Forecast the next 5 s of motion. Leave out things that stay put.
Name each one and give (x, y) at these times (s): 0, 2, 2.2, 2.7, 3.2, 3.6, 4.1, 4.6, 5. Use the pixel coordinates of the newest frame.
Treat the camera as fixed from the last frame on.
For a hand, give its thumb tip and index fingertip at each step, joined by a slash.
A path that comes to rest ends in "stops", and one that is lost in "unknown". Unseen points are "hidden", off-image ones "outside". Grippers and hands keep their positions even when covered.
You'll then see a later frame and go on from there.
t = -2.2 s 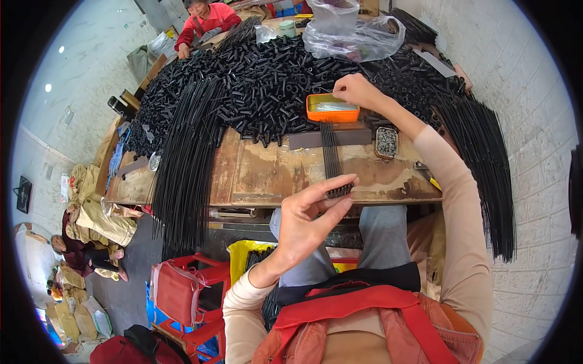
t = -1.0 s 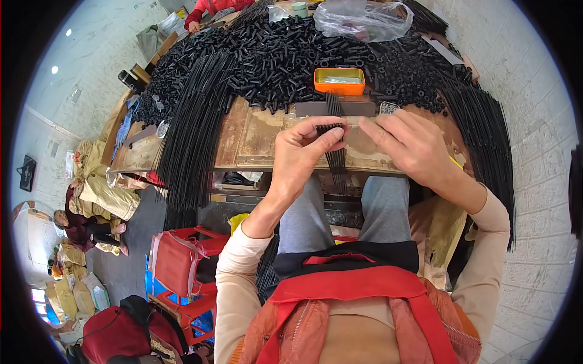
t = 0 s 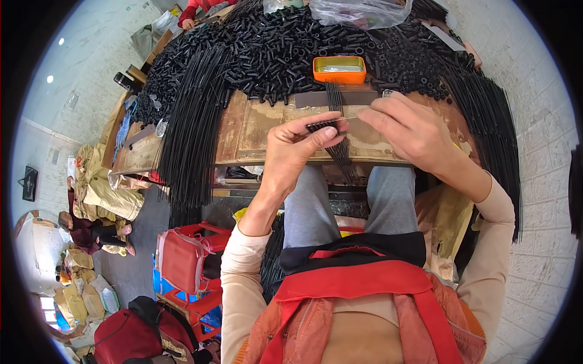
bundle of black umbrella ribs: (338, 141) (338, 126) (338, 125) (339, 125) (338, 126) (337, 126) (340, 164) (339, 172) (339, 172)
thin silver wire: (346, 118) (348, 168) (348, 167) (347, 167) (350, 162) (352, 163) (337, 252) (328, 266) (325, 266)
left hand: (333, 132)/(338, 114) (348, 168)/(358, 137) (348, 168)/(359, 137) (350, 168)/(358, 136) (347, 170)/(358, 138) (346, 169)/(359, 136) (331, 166)/(357, 144) (326, 168)/(356, 146) unknown
right hand: (386, 131)/(367, 114) (354, 92)/(348, 85) (354, 92)/(347, 84) (348, 86)/(343, 82) (361, 85)/(359, 83) (359, 84)/(354, 80) (347, 69)/(345, 68) (360, 93)/(349, 87) (358, 94)/(344, 89)

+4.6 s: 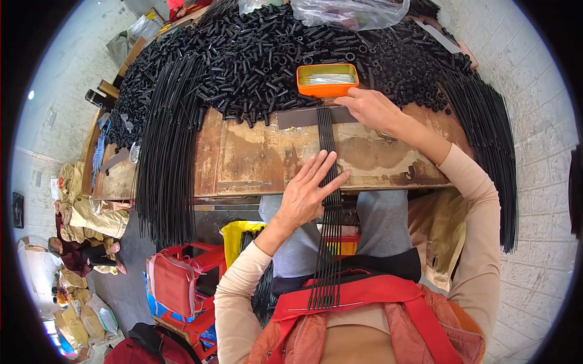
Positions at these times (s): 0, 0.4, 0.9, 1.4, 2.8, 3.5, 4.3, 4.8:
bundle of black umbrella ribs: (332, 207) (332, 207) (332, 206) hidden (333, 206) (331, 198) (386, 199) (430, 207)
thin silver wire: (325, 307) (323, 307) (320, 307) hidden (321, 309) (336, 282) hidden hidden
right hand: (351, 107)/(339, 100) (350, 108)/(333, 102) (350, 108)/(334, 102) (351, 108)/(335, 102) (331, 104)/(325, 98) (364, 217)/(326, 174) (469, 46)/(443, 30) (455, 57)/(426, 89)

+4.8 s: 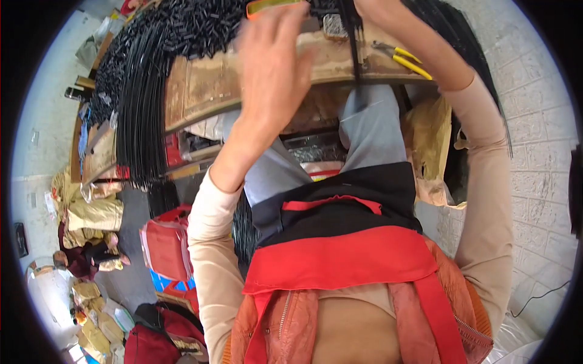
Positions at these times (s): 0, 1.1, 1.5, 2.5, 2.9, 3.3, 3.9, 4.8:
bundle of black umbrella ribs: (353, 32) (313, 97) (307, 93) (307, 126) (320, 175) stops
slim black plastic umbrella notch: hidden hidden hidden hidden hidden (252, 98) (267, 106) (271, 107)
black plastic umbrella runner tube: hidden hidden hidden (303, 50) (212, 103) (239, 114) (246, 119) (254, 114)
left hand: (311, 40)/(306, 4) (213, 81)/(218, 81) (165, 69)/(164, 71) (327, 60)/(326, 56) (237, 90)/(244, 85) (254, 99)/(256, 95) (263, 111)/(269, 107) (267, 111)/(270, 111)
right hand: outside (308, 95)/(311, 94) (301, 98)/(303, 97) (314, 103)/(296, 114) (301, 136)/(296, 135) (297, 141)/(295, 142) stops

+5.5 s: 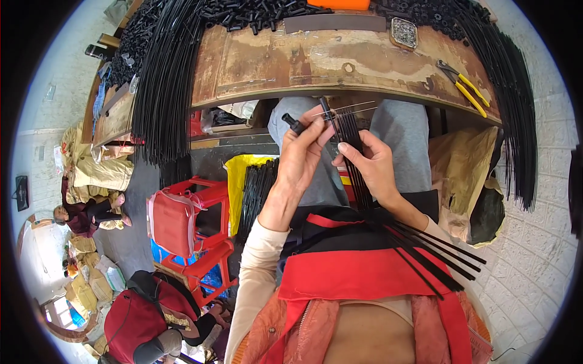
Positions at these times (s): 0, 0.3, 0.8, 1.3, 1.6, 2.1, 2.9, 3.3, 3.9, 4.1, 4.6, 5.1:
thin silver wire: (346, 107) (345, 108) (342, 111) (348, 111) (347, 114) (345, 118) stops
slim black plastic umbrella notch: (326, 108) (326, 107) (329, 110) (332, 109) (332, 115) (333, 115) (335, 117) (335, 114) (336, 114) hidden hidden hidden
black plastic umbrella runner tube: (293, 124) (296, 123) (300, 123) (303, 124) (308, 129) (299, 87) (323, 93) (325, 87) (327, 91) (329, 94) (326, 98) (321, 102)
left hand: (318, 118)/(321, 109) (323, 123)/(322, 108) (325, 123)/(328, 109) (326, 125)/(334, 113) (328, 128)/(341, 122) (329, 85)/(347, 77) (329, 102)/(325, 90) (330, 100)/(324, 92) (330, 104)/(328, 92) (332, 108)/(331, 95) (330, 123)/(318, 94) (330, 130)/(312, 92)

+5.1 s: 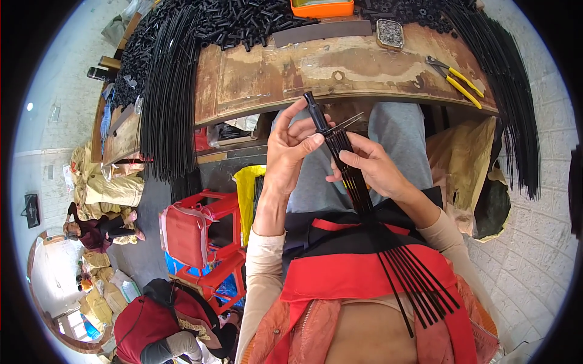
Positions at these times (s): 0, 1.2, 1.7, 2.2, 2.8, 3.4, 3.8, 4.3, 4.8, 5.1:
bundle of black umbrella ribs: (359, 195) (324, 148) (315, 143) (312, 141) (304, 142) (315, 135) (309, 146) (317, 143) (316, 146) (318, 150)
thin silver wire: (341, 129) (333, 109) (322, 105) (318, 104) (312, 106) (334, 98) (331, 105) hidden hidden hidden
thin silver wire: (339, 126) (329, 106) (317, 103) (311, 101) (307, 105) (330, 94) (327, 100) hidden hidden hidden
black plastic umbrella runner tube: (315, 111) (291, 95) (283, 99) (277, 99) (273, 102) (300, 78) (299, 84) (305, 84) (302, 90) (299, 98)
left hand: (325, 137)/(306, 102) (300, 124)/(300, 105) (300, 130)/(297, 108) (298, 133)/(295, 108) (288, 137)/(287, 107) (285, 113)/(300, 103) (322, 124)/(311, 114) (331, 122)/(323, 110) (333, 124)/(328, 113) (329, 128)/(328, 119)
right hand: (344, 152)/(331, 143) (328, 138)/(323, 131) (322, 135)/(317, 134) (316, 135)/(312, 135) (315, 136)/(312, 136) (328, 129)/(324, 122) (328, 135)/(328, 126) (327, 132)/(328, 123) (332, 133)/(332, 124) (332, 136)/(334, 126)

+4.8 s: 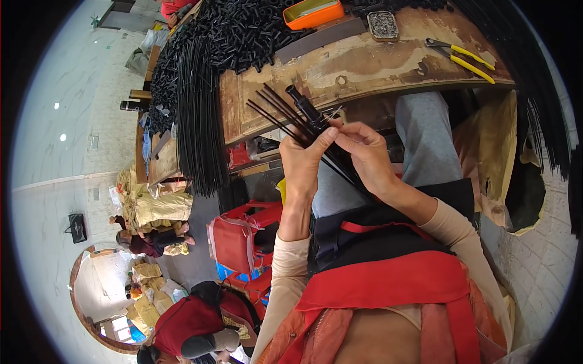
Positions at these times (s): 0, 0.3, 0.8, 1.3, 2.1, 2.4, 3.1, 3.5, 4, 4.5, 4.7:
bundle of black umbrella ribs: (326, 153) (329, 157) (325, 158) (336, 149) (349, 148) (352, 148) (352, 163) (352, 157) (349, 152) (338, 153) (339, 153)
black plastic umbrella runner tube: (303, 104) (302, 111) (300, 119) (318, 118) (340, 124) (347, 115) (351, 128) (353, 127) (346, 117) (335, 121) (335, 122)
yellow-handled pliers: (460, 57) (460, 57) (460, 57) (460, 57) (454, 112) (420, 150) (396, 160) (411, 155) (404, 144) (396, 148) (402, 174)
left hand: (336, 130)/(331, 120) (333, 134)/(332, 126) (332, 142)/(339, 138) (346, 142)/(354, 141) (372, 138)/(371, 136) (375, 144)/(380, 128) (376, 165)/(381, 140) (378, 166)/(384, 139) (371, 152)/(376, 124) (359, 149)/(371, 128) (353, 151)/(370, 133)
right hand: (341, 138)/(339, 130) (341, 142)/(341, 131) (339, 144)/(323, 150) (351, 156)/(337, 150) (442, 107)/(435, 117) (420, 158)/(405, 142) (405, 173)/(394, 146) (417, 174)/(418, 143) (417, 154)/(418, 125) (407, 155)/(410, 134) (403, 181)/(404, 167)

